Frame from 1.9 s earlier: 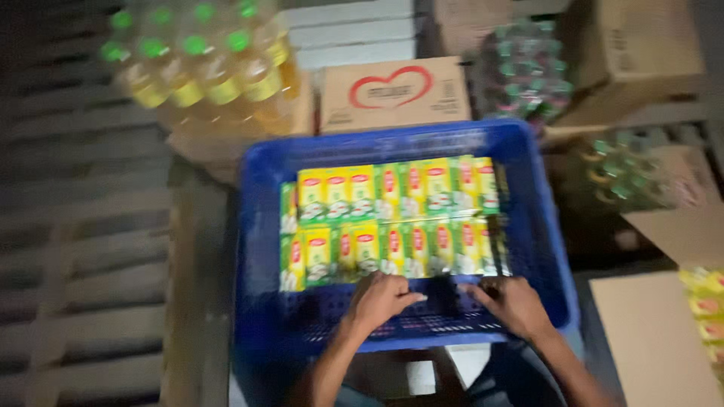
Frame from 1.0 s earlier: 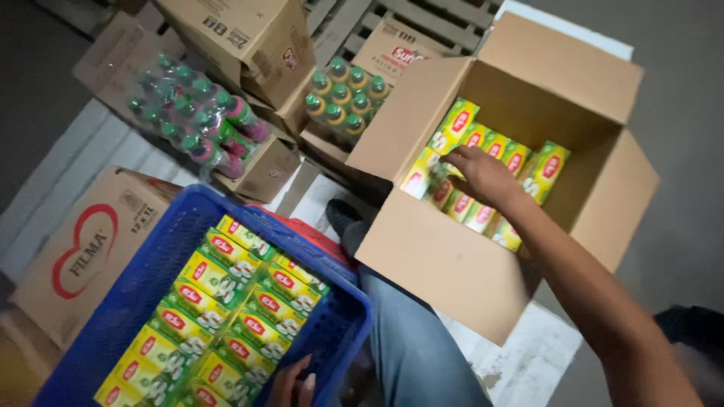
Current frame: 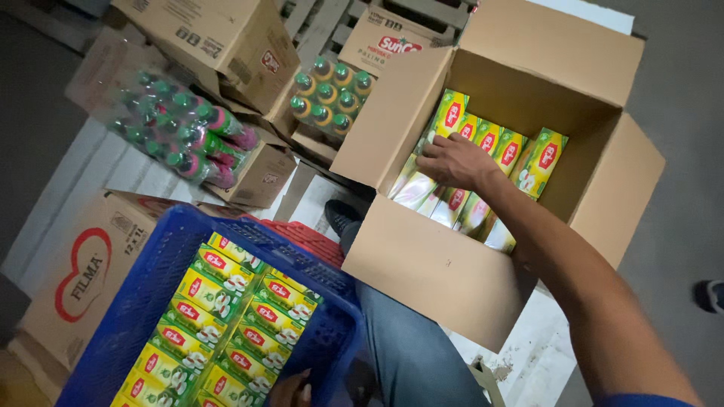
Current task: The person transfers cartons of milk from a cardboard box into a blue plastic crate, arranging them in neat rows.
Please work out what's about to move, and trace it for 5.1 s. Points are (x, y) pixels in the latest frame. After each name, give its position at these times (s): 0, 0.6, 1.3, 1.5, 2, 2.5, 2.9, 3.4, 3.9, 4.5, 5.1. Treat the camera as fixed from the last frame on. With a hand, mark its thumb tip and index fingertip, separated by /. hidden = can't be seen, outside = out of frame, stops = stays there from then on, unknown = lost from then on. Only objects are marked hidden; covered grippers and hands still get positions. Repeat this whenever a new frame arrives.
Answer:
yellow-green carton: (412, 184) (445, 187) (228, 359) outside outside outside outside outside outside outside outside
right hand: (431, 172)/(426, 166) (467, 201)/(474, 165) (258, 369)/(255, 350) outside outside outside outside outside outside outside outside

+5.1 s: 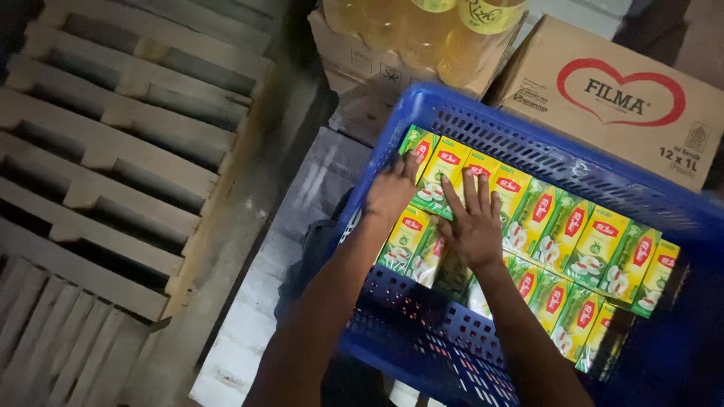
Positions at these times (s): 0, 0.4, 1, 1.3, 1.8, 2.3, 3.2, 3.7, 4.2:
left hand: (411, 181)/(415, 158) (403, 186)/(417, 160) (405, 185)/(417, 161) (404, 187)/(419, 165) (401, 204)/(408, 172) (383, 245)/(376, 245) (379, 230)/(364, 247) (429, 267)/(376, 234) (420, 272)/(407, 220)
right hand: (433, 218)/(443, 178) (434, 215)/(443, 178) (432, 216)/(443, 178) (432, 214)/(443, 177) (431, 219)/(443, 180) (438, 226)/(446, 188) (439, 241)/(449, 190) (442, 244)/(452, 198) (445, 245)/(452, 198)

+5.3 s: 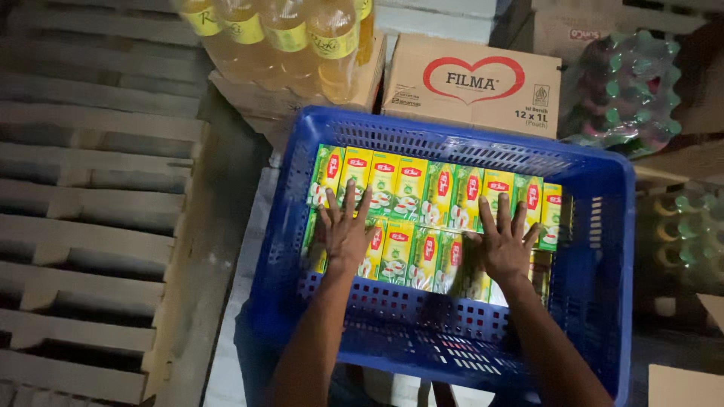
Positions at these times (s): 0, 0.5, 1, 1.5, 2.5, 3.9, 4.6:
left hand: (373, 228)/(370, 186) (382, 221)/(371, 173) (384, 219)/(389, 177) (385, 217)/(395, 177) (346, 228)/(339, 193) outside/(606, 384) (552, 388)/(555, 359)
right hand: (468, 235)/(483, 198) (459, 237)/(472, 195) (407, 225)/(415, 181) (407, 226)/(414, 180) (533, 248)/(538, 216) outside outside

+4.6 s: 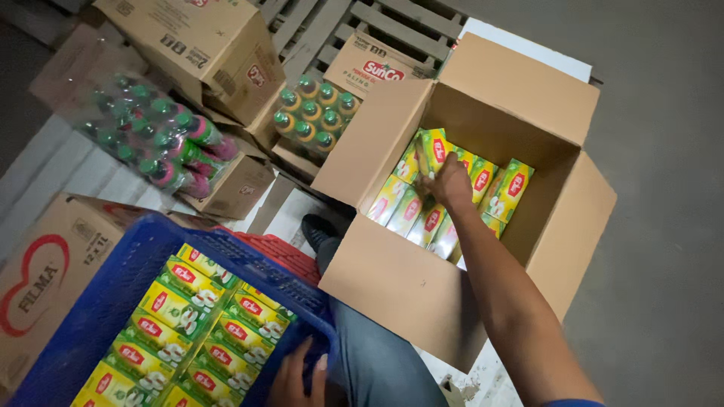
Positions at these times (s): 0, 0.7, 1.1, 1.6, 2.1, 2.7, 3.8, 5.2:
yellow-green carton: (431, 153) (436, 167) (288, 318) outside (229, 335) (249, 318) (232, 326) (224, 334)
left hand: (325, 362)/(310, 339) (292, 373)/(281, 351) outside/(237, 382) outside/(184, 398) (243, 329)/(220, 317) (262, 304)/(244, 293) (273, 333)/(226, 308) (270, 351)/(219, 318)
right hand: (421, 177)/(444, 165) (432, 191)/(436, 188) (304, 345)/(294, 313) outside/(229, 390) (180, 317)/(185, 301) (218, 287)/(210, 278) (214, 291)/(217, 274) (217, 298)/(219, 283)

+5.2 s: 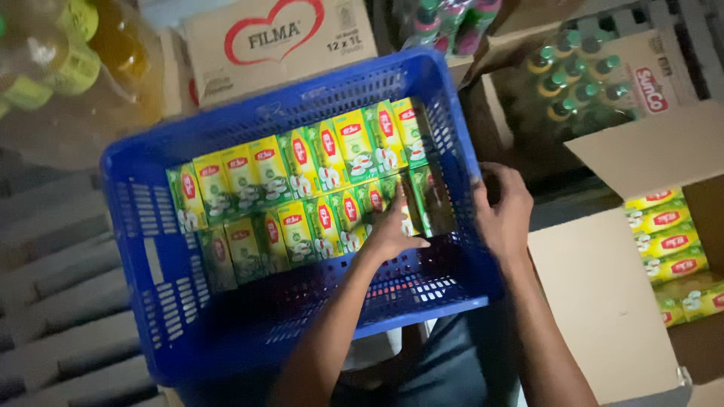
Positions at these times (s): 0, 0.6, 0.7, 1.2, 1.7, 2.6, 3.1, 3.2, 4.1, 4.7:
yellow-green carton: (397, 203) (429, 211) stops
yellow-green carton: (704, 302) (704, 302) (704, 302) outside outside (717, 247) (708, 203) outside (420, 259) (380, 249)
left hand: (429, 249)/(400, 187) (550, 280)/(566, 256) (561, 282)/(580, 263) (546, 283)/(565, 265) (540, 281)/(556, 261) (528, 283)/(543, 262) (490, 308)/(506, 285) (479, 314)/(496, 292) (358, 288)/(353, 269) (379, 257)/(351, 229)
right hand: (476, 178)/(480, 166) (695, 319)/(685, 302) outside (716, 270)/outside outside (720, 237)/(722, 270) outside/(712, 191) outside (430, 265)/(425, 240) (397, 247)/(404, 226)

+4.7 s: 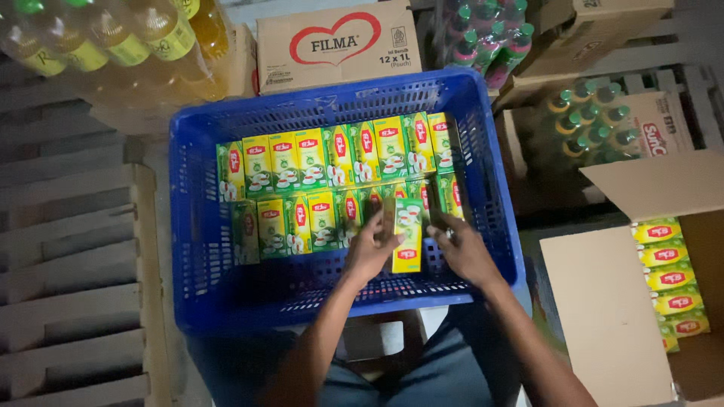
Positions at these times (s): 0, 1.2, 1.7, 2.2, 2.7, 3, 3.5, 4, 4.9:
yellow-green carton: (407, 235) (426, 199) (426, 199) (428, 198) (427, 198) (426, 199) (428, 199) (428, 203) (513, 215)
left hand: (409, 237)/(383, 214) (425, 197)/(419, 191) (427, 194)/(415, 190) (432, 218)/(407, 191) (417, 238)/(411, 188) (413, 232)/(406, 191) (422, 241)/(410, 185) (424, 247)/(404, 192) (547, 278)/(560, 260)
right hand: (427, 230)/(433, 216) (445, 231)/(447, 197) (442, 230)/(445, 196) (460, 215)/(454, 185) (455, 214)/(454, 184) (450, 211)/(455, 185) (448, 212)/(454, 187) (455, 216)/(456, 190) (718, 318)/outside

